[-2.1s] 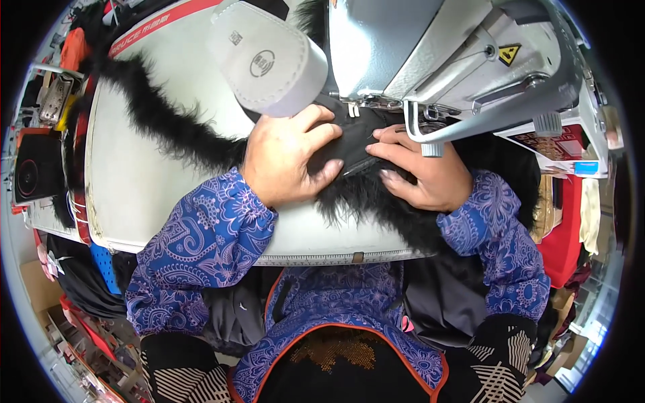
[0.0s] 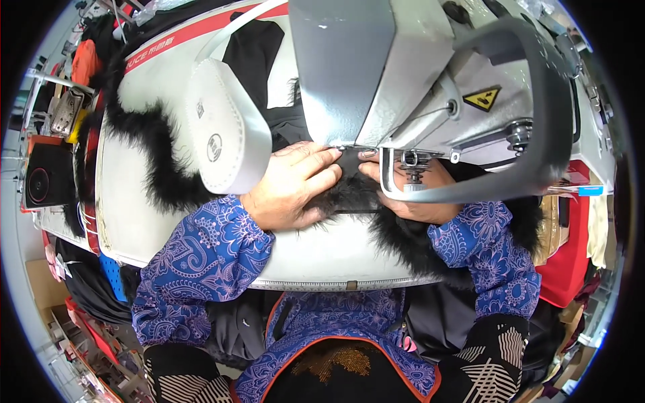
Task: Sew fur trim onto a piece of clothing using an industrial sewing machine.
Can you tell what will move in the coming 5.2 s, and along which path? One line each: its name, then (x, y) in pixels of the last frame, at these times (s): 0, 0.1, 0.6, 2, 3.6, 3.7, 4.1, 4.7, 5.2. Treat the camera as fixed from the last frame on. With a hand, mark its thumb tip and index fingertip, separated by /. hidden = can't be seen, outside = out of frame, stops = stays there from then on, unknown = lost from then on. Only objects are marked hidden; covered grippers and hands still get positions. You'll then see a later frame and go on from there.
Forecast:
black garment with fur trim: (351, 176) (351, 176) (350, 183) (350, 171) (382, 168) (352, 163) (346, 166) (336, 162) (338, 171)
left hand: (315, 207)/(331, 174) (313, 207)/(334, 177) (317, 212)/(335, 185) (311, 192)/(334, 156) (349, 213)/(366, 177) (324, 215)/(338, 181) (310, 189)/(321, 167) (306, 176)/(307, 152) (325, 201)/(317, 186)
right hand: (384, 192)/(365, 171) (385, 187)/(363, 167) (390, 184)/(365, 170) (389, 183)/(378, 163) (476, 138)/(463, 124) (445, 162)/(430, 135) (372, 199)/(370, 188) (368, 203)/(359, 180) (363, 200)/(357, 186)

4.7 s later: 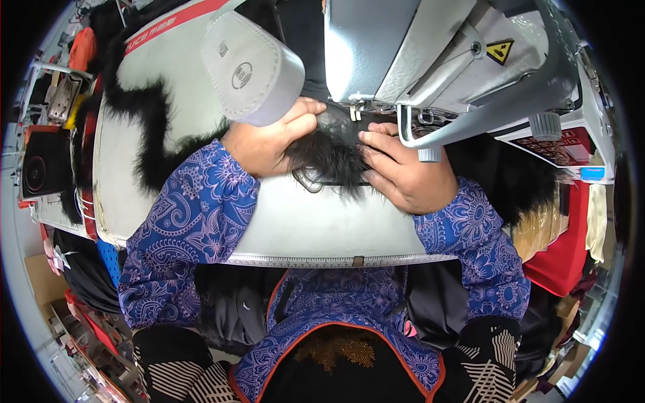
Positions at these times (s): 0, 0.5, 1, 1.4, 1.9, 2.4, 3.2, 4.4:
black garment with fur trim: (341, 136) (344, 145) (353, 147) (357, 146) (346, 146) (348, 146) (346, 147) (354, 141)
left hand: (310, 150)/(311, 125) (330, 176)/(322, 159) (317, 182)/(328, 169) (332, 184)/(331, 165) (322, 182)/(322, 167) (324, 194)/(328, 175) (317, 183)/(328, 160) (323, 152)/(340, 128)
right hand: (373, 178)/(364, 155) (369, 175)/(363, 160) (367, 188)/(360, 157) (378, 157)/(376, 146) (382, 170)/(362, 155) (383, 176)/(363, 154) (389, 177)/(362, 159) (395, 161)/(372, 132)

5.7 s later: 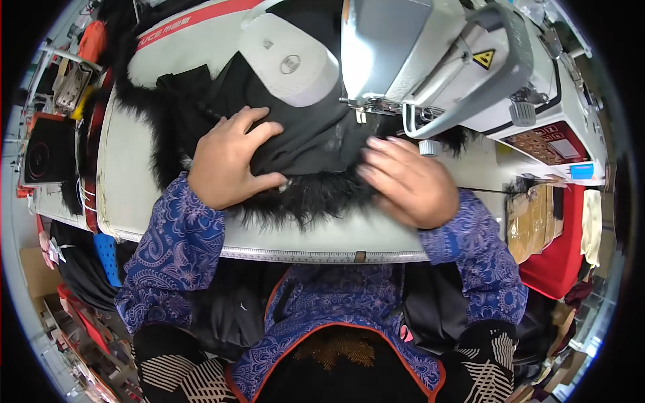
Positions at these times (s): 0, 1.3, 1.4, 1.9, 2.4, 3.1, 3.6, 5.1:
black garment with fur trim: (307, 136) (336, 123) (345, 127) (346, 137) (346, 137) (347, 140) (354, 133) (363, 143)
left hand: (274, 169)/(276, 131) (299, 130)/(319, 117) (304, 147)/(329, 129) (330, 149)/(334, 128) (320, 137)/(330, 132) (308, 168)/(325, 157) (341, 151)/(345, 121) (331, 167)/(346, 145)
right hand: (385, 191)/(364, 167) (396, 147)/(386, 136) (390, 159)/(377, 145) (379, 183)/(369, 150) (381, 166)/(375, 149) (383, 176)/(369, 164) (401, 160)/(389, 144) (394, 155)/(388, 135)

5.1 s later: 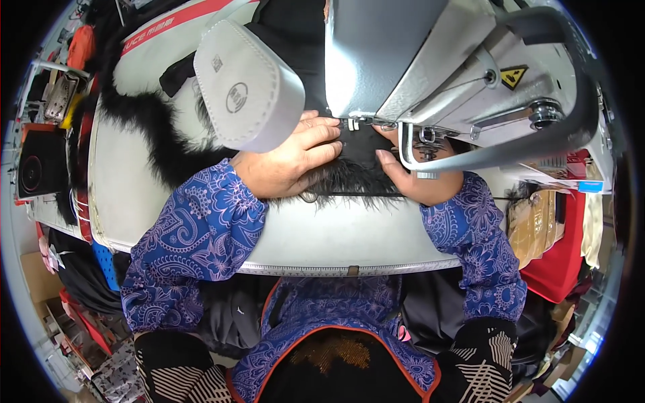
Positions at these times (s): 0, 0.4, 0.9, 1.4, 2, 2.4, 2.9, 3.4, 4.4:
left hand: (321, 173)/(336, 150) (325, 175)/(334, 155) (326, 181)/(333, 164) (313, 189)/(332, 165) (313, 191)/(335, 163) (321, 175)/(331, 151) (322, 187)/(335, 162) (318, 170)/(333, 145) (313, 155)/(329, 128)
right hand: (388, 158)/(381, 136) (384, 158)/(371, 143) (388, 163)/(365, 146) (388, 162)/(357, 152) (400, 166)/(370, 147) (396, 163)/(366, 148) (392, 162)/(366, 149) (400, 157)/(380, 141) (392, 161)/(398, 159)

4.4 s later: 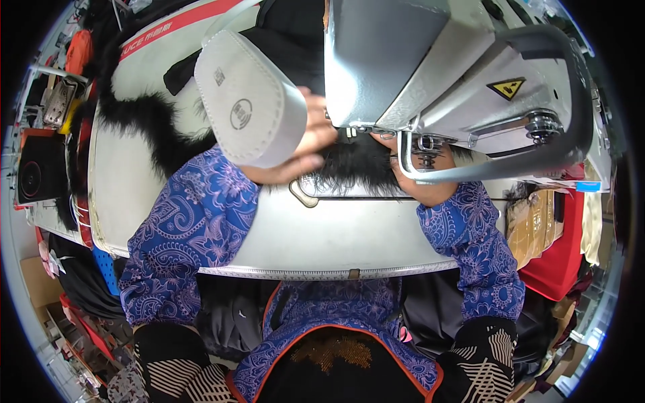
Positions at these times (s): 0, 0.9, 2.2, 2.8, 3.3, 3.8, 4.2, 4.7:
black garment with fur trim: (353, 149) (327, 131) (337, 147) (349, 150) (338, 139) (336, 138) (339, 148) (328, 146)
left hand: (310, 161)/(325, 134) (285, 146)/(303, 125) (303, 190)/(315, 174) (312, 187)/(330, 159) (299, 154)/(314, 140) (317, 160)/(322, 115) (308, 180)/(322, 150) (308, 188)/(310, 173)
right hand: (390, 164)/(396, 162) (399, 144)/(388, 132) (392, 163)/(395, 154) (398, 152)/(388, 143) (387, 163)/(364, 152) (385, 167)/(360, 154) (389, 166)/(361, 152) (389, 174)/(364, 161)

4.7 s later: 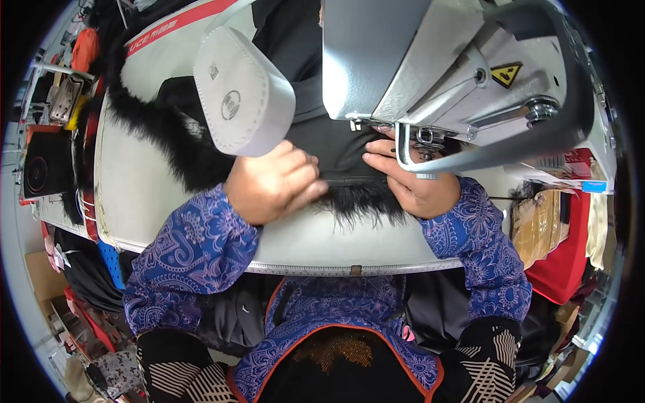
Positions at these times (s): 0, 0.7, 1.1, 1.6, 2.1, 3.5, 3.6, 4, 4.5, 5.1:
black garment with fur trim: (333, 141) (327, 138) (339, 138) (345, 145) (355, 146) (321, 138) (331, 137) (335, 137) (343, 142) (345, 148)
left hand: (312, 183)/(314, 168) (297, 163)/(307, 130) (310, 148)/(323, 126) (327, 178)/(323, 165) (328, 168)/(337, 151) (290, 170)/(277, 127) (303, 181)/(313, 146) (307, 152)/(323, 136) (317, 176)/(324, 165) (318, 196)/(321, 175)
right hand: (393, 171)/(368, 157) (389, 163)/(362, 150) (398, 162)/(370, 144) (399, 166)/(383, 155) (383, 177)/(395, 167) (377, 168)/(385, 159) (373, 176)/(380, 159) (384, 180)/(379, 165) (398, 171)/(388, 163) (389, 189)/(371, 162)

